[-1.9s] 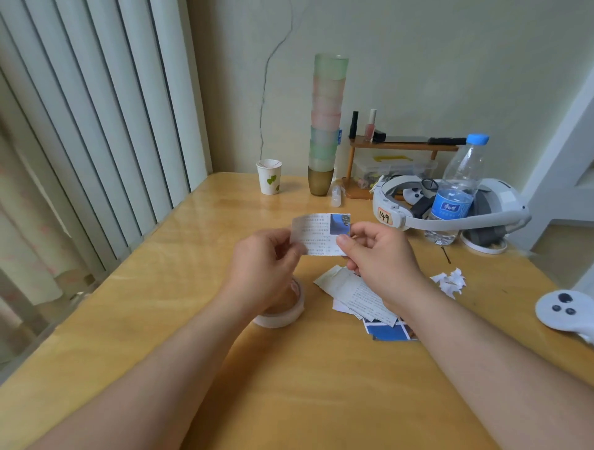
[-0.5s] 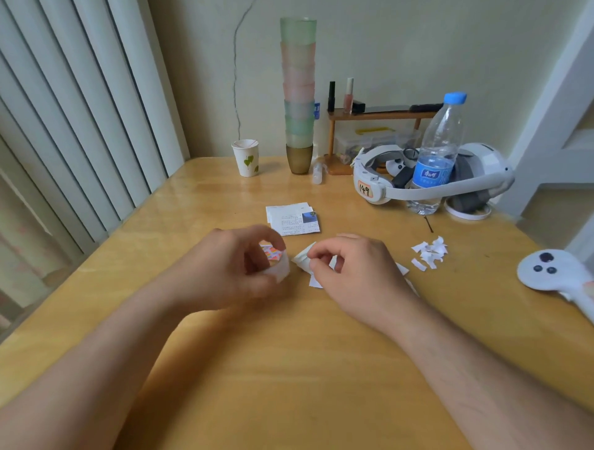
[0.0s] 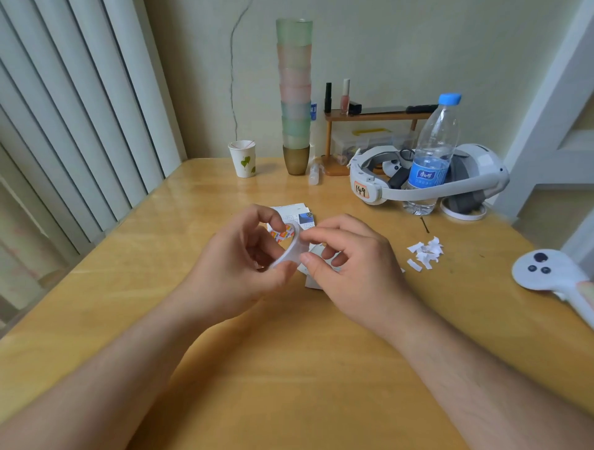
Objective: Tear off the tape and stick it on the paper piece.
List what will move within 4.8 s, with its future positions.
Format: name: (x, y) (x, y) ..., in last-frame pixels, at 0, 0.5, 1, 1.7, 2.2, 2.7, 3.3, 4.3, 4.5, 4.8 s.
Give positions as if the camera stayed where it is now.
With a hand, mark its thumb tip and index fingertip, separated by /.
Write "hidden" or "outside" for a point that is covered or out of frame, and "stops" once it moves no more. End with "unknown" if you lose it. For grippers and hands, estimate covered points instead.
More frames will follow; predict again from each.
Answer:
white tape roll: (283, 245) (283, 254) (272, 258) hidden hidden (232, 281) stops
small white piece of tape: hidden hidden hidden (303, 254) (305, 242) (304, 228) (299, 233) (317, 235) (316, 228) (313, 229)
left hand: (297, 264)/(283, 235) (293, 265)/(292, 239) (293, 256)/(293, 259) (297, 240)/(295, 250) (262, 247)/(272, 208) (293, 245)/(307, 234) (294, 232)/(297, 244) (269, 212)/(319, 244) (265, 209)/(322, 235) (262, 207)/(323, 236)
right hand: (307, 256)/(301, 238) (300, 257)/(300, 235) (306, 252)/(302, 256) (313, 243)/(309, 249) (310, 240)/(310, 239) (330, 230)/(306, 227) (324, 228)/(317, 213) (307, 242)/(318, 212) (314, 230)/(326, 223) (329, 228)/(319, 227)

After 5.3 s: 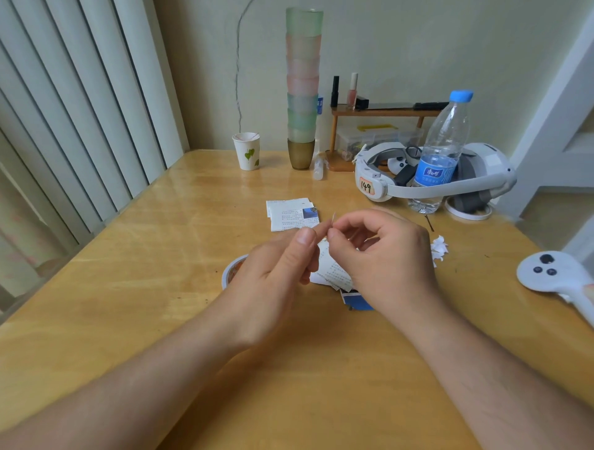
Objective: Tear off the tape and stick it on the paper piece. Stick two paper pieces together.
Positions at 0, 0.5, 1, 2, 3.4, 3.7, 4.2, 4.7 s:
white paper with only text: (333, 267) (333, 267) (333, 267) (333, 267) (333, 267) (333, 267) (333, 267) (355, 268)
left hand: (305, 230)/(336, 222) (305, 226)/(336, 240) (294, 215)/(332, 219) (275, 206)/(332, 226) (298, 224)/(335, 251) (271, 214)/(309, 237) (272, 214)/(311, 238) (290, 215)/(326, 240)
right hand: (332, 233)/(332, 233) (337, 233)/(334, 241) (340, 228)/(336, 234) (335, 228)/(333, 236) (437, 233)/(425, 239) (431, 228)/(438, 231) (436, 224)/(435, 224) (354, 277)/(369, 258)

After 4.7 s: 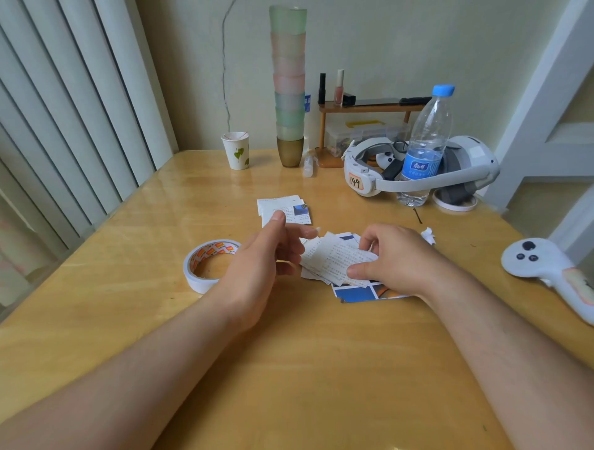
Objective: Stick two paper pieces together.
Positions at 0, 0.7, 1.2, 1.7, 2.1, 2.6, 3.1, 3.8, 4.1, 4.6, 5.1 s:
white paper with only text: (343, 261) (325, 251) (328, 237) (334, 241) (332, 242) (331, 244) (339, 233) (336, 229) (332, 224) (332, 223) (326, 224)
left hand: (279, 212)/(316, 235) (316, 257)/(314, 217) (311, 254)/(318, 229) (325, 262)/(322, 231) (329, 267)/(322, 238) (323, 261)/(323, 231) (311, 271)/(326, 212) (323, 293)/(328, 215) (326, 291)/(321, 205) (328, 291)/(320, 200) (324, 284)/(314, 194)
right hand: (345, 271)/(359, 251) (340, 252)/(335, 246) (335, 236)/(327, 235) (344, 234)/(330, 239) (333, 242)/(329, 242) (335, 242)/(328, 242) (343, 226)/(323, 223) (341, 218)/(324, 217) (341, 213)/(320, 210) (337, 215)/(314, 209) (330, 218)/(305, 211)

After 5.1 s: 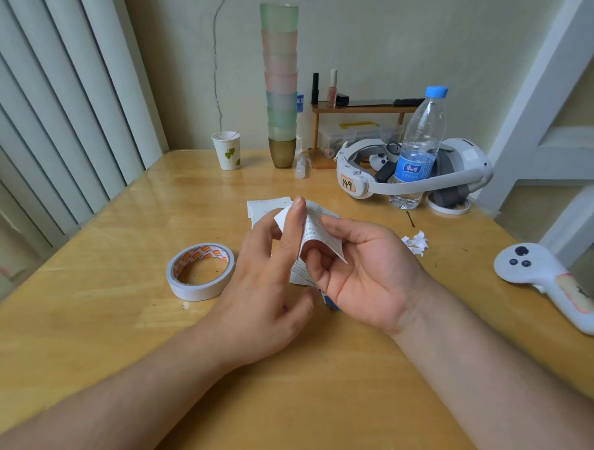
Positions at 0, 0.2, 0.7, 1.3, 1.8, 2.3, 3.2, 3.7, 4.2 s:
white paper with only text: (312, 230) (311, 231) (315, 234) (288, 226) (286, 221) (286, 219) (297, 227) (298, 221) (281, 232)
printed paper with narrow blue picture: hidden hidden (315, 272) (315, 272) (312, 269) (328, 260) (376, 201) (313, 255) (316, 245)
left hand: (312, 291)/(300, 198) (314, 290)/(296, 195) (269, 266)/(278, 203) (263, 227)/(268, 215) (259, 223)/(266, 212) (258, 223)/(266, 212) (268, 234)/(276, 230) (277, 237)/(287, 229) (286, 240)/(298, 232)
right hand: (318, 223)/(292, 215) (316, 226)/(294, 217) (324, 228)/(311, 219) (341, 238)/(342, 251) (316, 280)/(333, 254) (344, 254)/(349, 249) (393, 199)/(394, 183) (337, 237)/(337, 228) (335, 234)/(340, 232)

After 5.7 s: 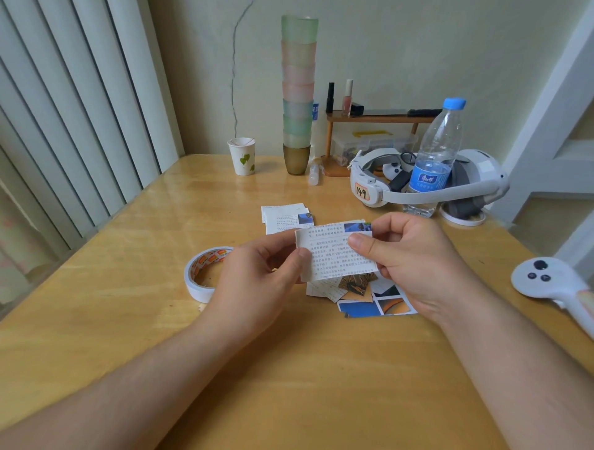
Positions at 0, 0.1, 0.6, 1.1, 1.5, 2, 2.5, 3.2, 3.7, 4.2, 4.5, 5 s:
printed paper with narrow blue picture: (336, 251) (336, 250) (337, 251) (338, 252) (339, 251) (337, 249) (337, 250) (335, 253) (322, 253) (316, 260) (321, 274) (316, 259)
left hand: (303, 249)/(320, 240) (302, 248)/(318, 242) (306, 248)/(318, 238) (306, 251)/(317, 238) (305, 251)/(315, 237) (303, 250)/(314, 237) (304, 251)/(315, 237) (303, 254)/(316, 246) (312, 250)/(325, 245) (309, 255)/(318, 258) (318, 258)/(320, 267) (309, 251)/(319, 247)
right hand: (348, 239)/(362, 234) (348, 236)/(361, 234) (351, 230)/(363, 229) (353, 235)/(366, 226) (354, 234)/(366, 217) (355, 232)/(358, 227) (340, 239)/(336, 233) (340, 251)/(332, 246) (326, 252)/(318, 241) (322, 257)/(316, 255) (325, 263)/(319, 270) (328, 257)/(327, 275)

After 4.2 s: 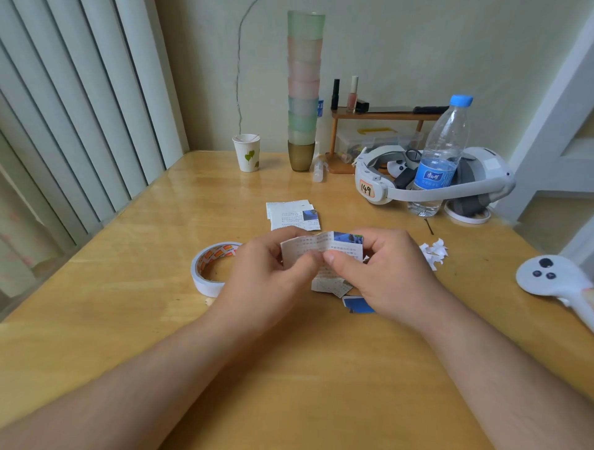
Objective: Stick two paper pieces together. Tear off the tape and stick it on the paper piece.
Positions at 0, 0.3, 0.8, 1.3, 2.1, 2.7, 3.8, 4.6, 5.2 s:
white tape roll: (218, 269) (218, 269) (218, 269) (218, 269) (218, 269) (218, 269) (218, 269) (235, 263) (249, 259)
printed paper with narrow blue picture: (322, 255) (328, 269) (322, 254) (326, 250) (331, 251) (326, 247) (315, 216) (293, 219) (293, 219)
left hand: (315, 250)/(324, 253) (324, 254)/(326, 263) (316, 246)/(325, 242) (317, 247)/(329, 245) (313, 249)/(325, 244) (311, 239)/(323, 245) (279, 221)/(276, 205) (268, 227)/(280, 220) (265, 258)/(274, 228)
right hand: (328, 253)/(322, 250) (331, 259)/(325, 266) (334, 253)/(333, 270) (338, 254)/(330, 264) (335, 243)/(326, 244) (340, 234)/(332, 245) (345, 220)/(343, 222) (326, 196)/(328, 211) (322, 244)/(317, 231)

